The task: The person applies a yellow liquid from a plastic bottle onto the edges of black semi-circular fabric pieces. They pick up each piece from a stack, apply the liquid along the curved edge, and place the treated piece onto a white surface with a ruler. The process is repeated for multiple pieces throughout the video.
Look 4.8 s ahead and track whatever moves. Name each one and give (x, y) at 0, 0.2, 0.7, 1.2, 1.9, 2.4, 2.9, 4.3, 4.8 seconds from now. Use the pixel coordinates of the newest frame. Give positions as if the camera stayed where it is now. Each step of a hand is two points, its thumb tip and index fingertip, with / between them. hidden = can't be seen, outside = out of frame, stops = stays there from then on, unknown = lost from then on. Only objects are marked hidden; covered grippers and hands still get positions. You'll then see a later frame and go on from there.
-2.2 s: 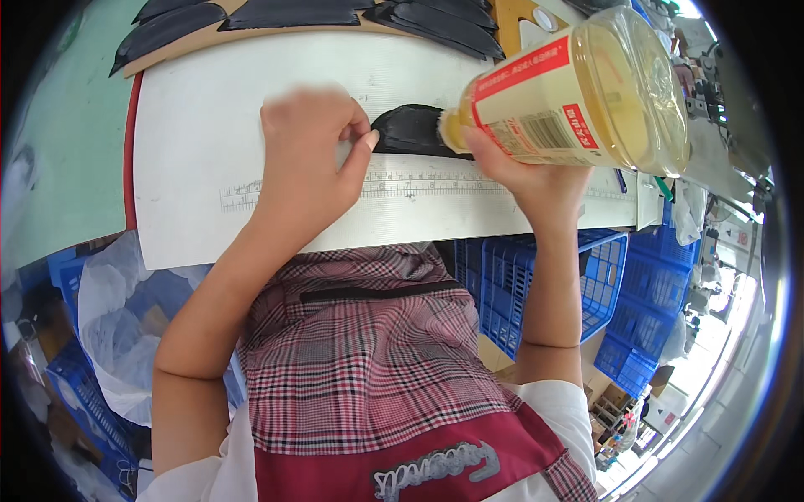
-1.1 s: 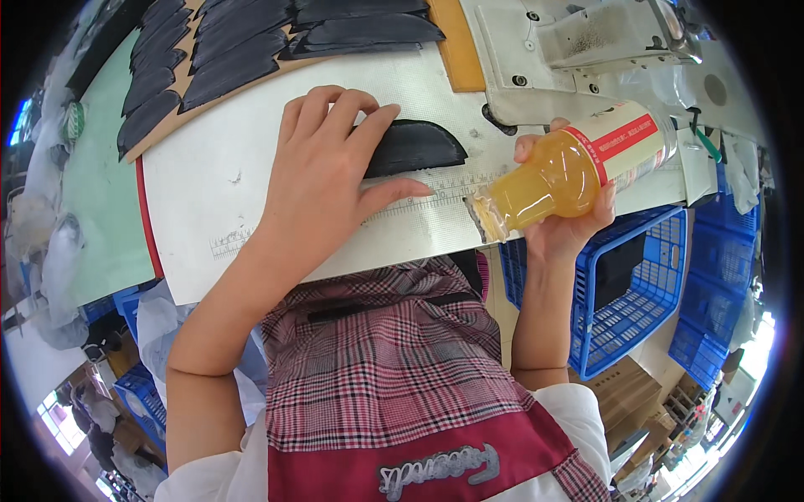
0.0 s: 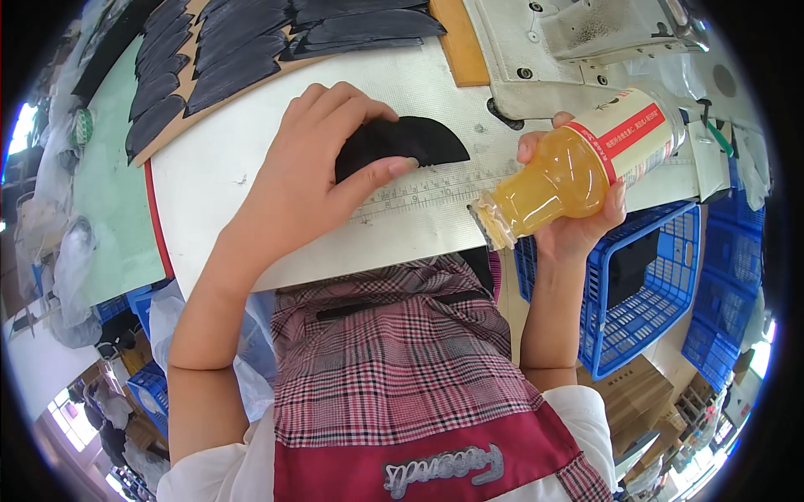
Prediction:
plastic bottle of yellow liquid: (582, 166) (576, 162) (532, 155) (531, 164) (533, 151) (538, 153) (535, 154) (585, 144) (494, 119)
black semi-circular fabric piece: (383, 151) (370, 150) (389, 145) (373, 151) (248, 111) (370, 147) (367, 147) (422, 137) (275, 143)
left hand: (394, 165)/(386, 129) (391, 161)/(388, 135) (383, 110)/(366, 109) (388, 115)/(379, 117) (220, 62)/(270, 88) (375, 90)/(402, 135) (361, 92)/(386, 142) (394, 224)/(396, 183) (228, 163)/(243, 151)
right hand: (638, 195)/(558, 114) (624, 186)/(542, 114) (545, 199)/(477, 147) (557, 182)/(475, 143) (585, 151)/(479, 121) (603, 140)/(466, 118) (595, 149)/(476, 120) (670, 166)/(514, 66) (558, 131)/(422, 93)

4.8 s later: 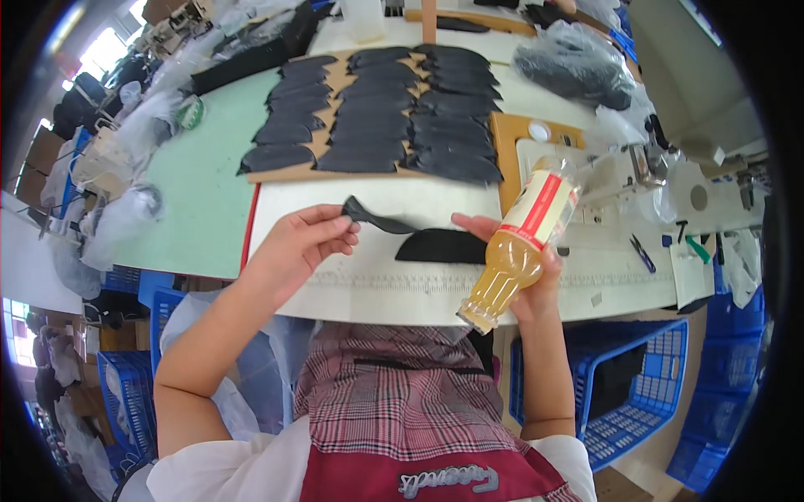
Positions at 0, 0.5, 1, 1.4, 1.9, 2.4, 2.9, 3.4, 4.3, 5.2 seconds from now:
plastic bottle of yellow liquid: (521, 241) (522, 227) (540, 231) (539, 229) (536, 228) (549, 228) (584, 265) (540, 219) (554, 232) (537, 211)
black semi-circular fabric piece: (377, 220) (401, 38) (383, 51) (382, 57) (375, 56) hidden hidden hidden hidden hidden
black semi-circular fabric piece: (442, 247) (442, 247) (442, 247) (442, 247) (442, 247) (442, 247) (456, 247) (424, 245) stops
left hand: (342, 218)/(352, 215) (381, 23)/(387, 28) (354, 44)/(357, 49) (349, 59)/(347, 55) (337, 48)/(331, 51) (396, 251)/(391, 225) (434, 268)/(437, 224) (392, 255)/(388, 252) (396, 255)/(396, 254) (395, 258)/(394, 256)
right hand: (557, 249)/(480, 218) (553, 236)/(485, 212) (576, 246)/(505, 220) (579, 245)/(505, 221) (579, 248)/(502, 223) (577, 232)/(532, 204) (611, 266)/(570, 233) (499, 240)/(516, 204) (495, 263)/(519, 225) (476, 242)/(500, 214)

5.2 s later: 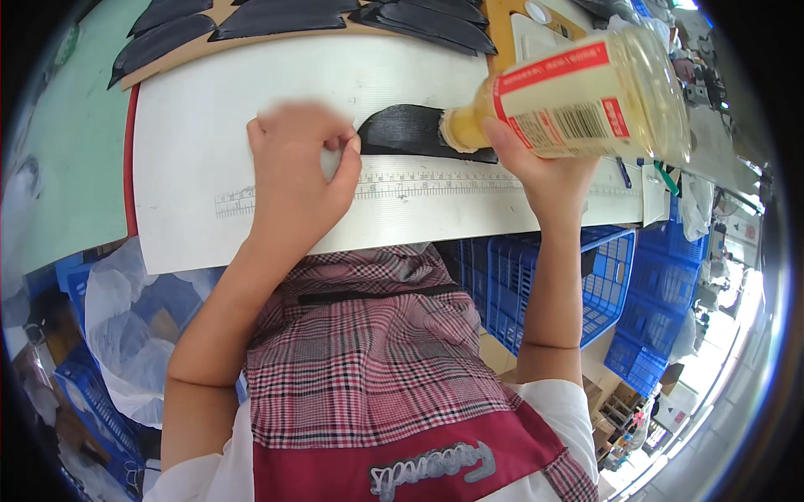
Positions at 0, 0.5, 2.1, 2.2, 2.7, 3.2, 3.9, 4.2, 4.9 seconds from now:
plastic bottle of yellow liquid: (572, 107) (623, 177) (568, 177) (566, 176) (566, 178) (550, 185) (561, 137) (565, 146) (560, 134)
black semi-circular fabric piece: (421, 132) (421, 132) (402, 129) (395, 129) (412, 123) (403, 116) (427, 213) (299, 213) outside
left hand: (346, 149)/(344, 147) (337, 142)/(331, 138) (369, 138)/(366, 102) (337, 122)/(337, 111) (368, 116)/(357, 128) (351, 118)/(340, 119) (367, 231)/(368, 217) (240, 177)/(225, 183) unknown
right hand: (480, 130)/(512, 97) (634, 182)/(611, 145) (603, 203)/(541, 137) (601, 203)/(542, 137) (587, 208)/(523, 142) (564, 226)/(502, 157) (577, 204)/(503, 123) (586, 199)/(510, 132) (593, 180)/(520, 127)

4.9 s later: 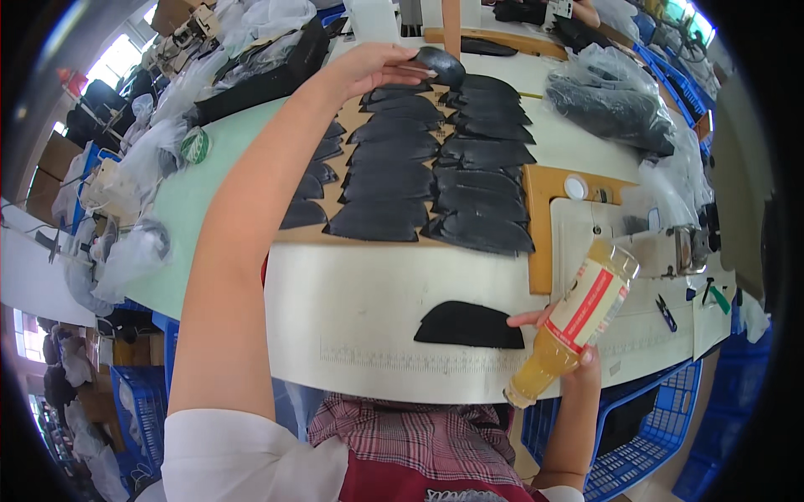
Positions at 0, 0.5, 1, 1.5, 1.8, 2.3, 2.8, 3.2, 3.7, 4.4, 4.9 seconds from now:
plastic bottle of yellow liquid: (572, 320) (576, 314) (581, 315) (588, 343) (587, 357) (580, 344) (512, 310) (561, 301) (540, 296) (634, 338) (584, 357)
black semi-circular fabric piece: (437, 65) (408, 101) hidden hidden hidden hidden hidden hidden hidden hidden hidden
left hand: (413, 50)/(420, 61) (372, 102)/(364, 100) (356, 107)/(347, 111) (452, 343)/(456, 294) (451, 340)/(451, 298) (413, 324)/(410, 319) (423, 324)/(420, 322) (422, 324)/(418, 323) (418, 322)/(415, 323) (413, 321)/(410, 322) (426, 331)/(419, 302)
right hand: (589, 355)/(546, 315) (592, 356)/(549, 312) (594, 354)/(547, 306) (605, 369)/(566, 308) (601, 384)/(564, 325) (587, 365)/(560, 310) (435, 348)/(463, 313) (490, 338)/(523, 302) (479, 324)/(513, 289) (606, 338)/(619, 316) (605, 377)/(577, 319)

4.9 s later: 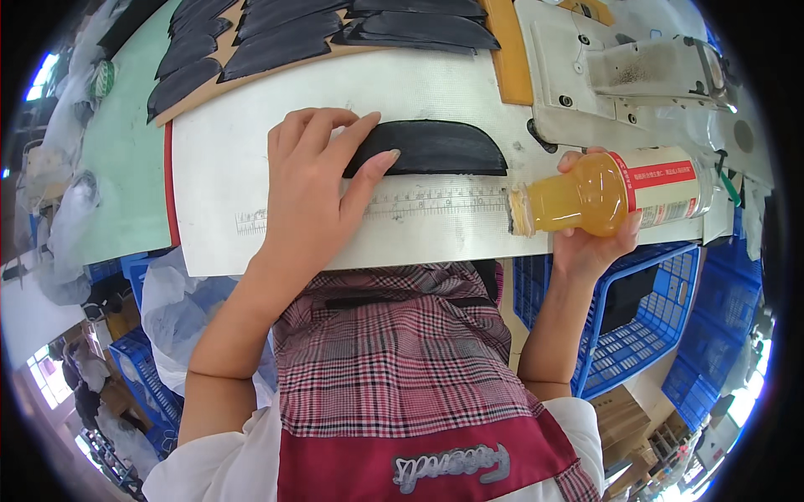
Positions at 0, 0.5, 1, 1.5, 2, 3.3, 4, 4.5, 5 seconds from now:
plastic bottle of yellow liquid: (609, 192) (606, 194) (597, 188) (588, 193) (576, 184) (592, 194) (588, 203) (585, 113) (433, 60)
black semi-circular fabric piece: (430, 148) (438, 149) (422, 160) (421, 140) (304, 125) outside hidden hidden hidden
left hand: (388, 158)/(371, 122) (365, 149)/(368, 129) (340, 169)/(343, 147) (332, 152)/(331, 143) (231, 143)/(236, 135) outside outside (342, 164)/(339, 157) (359, 158)/(353, 155)
right hand: (644, 220)/(591, 144) (641, 220)/(588, 144) (628, 222)/(573, 142) (611, 234)/(550, 150) (578, 233)/(536, 158) (611, 247)/(555, 179) (612, 251)/(559, 170) (538, 138)/(540, 96) (347, 163)/(379, 98)

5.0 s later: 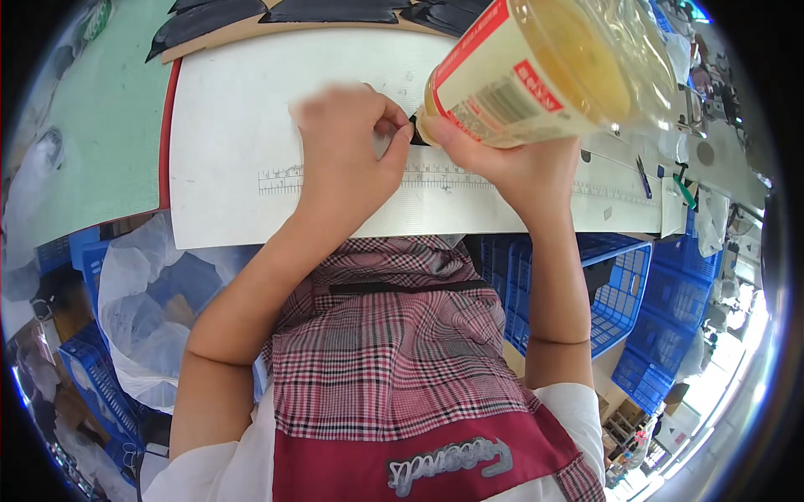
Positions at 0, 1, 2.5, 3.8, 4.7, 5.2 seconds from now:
plastic bottle of yellow liquid: (534, 69) (536, 50) (604, 207) (572, 198) (536, 186) (559, 194)
black semi-circular fabric piece: (420, 133) (420, 133) (420, 133) (433, 122) (422, 101) (266, 8)
left hand: (401, 132)/(398, 128) (399, 135)/(395, 133) (392, 117)/(387, 101) (386, 120)/(373, 116) (390, 63)/(378, 72) outside
right hand: (436, 130)/(468, 82) (460, 98)/(489, 58) (637, 241)/(603, 164) (568, 259)/(524, 178) (522, 270)/(474, 170) (552, 271)/(506, 178)

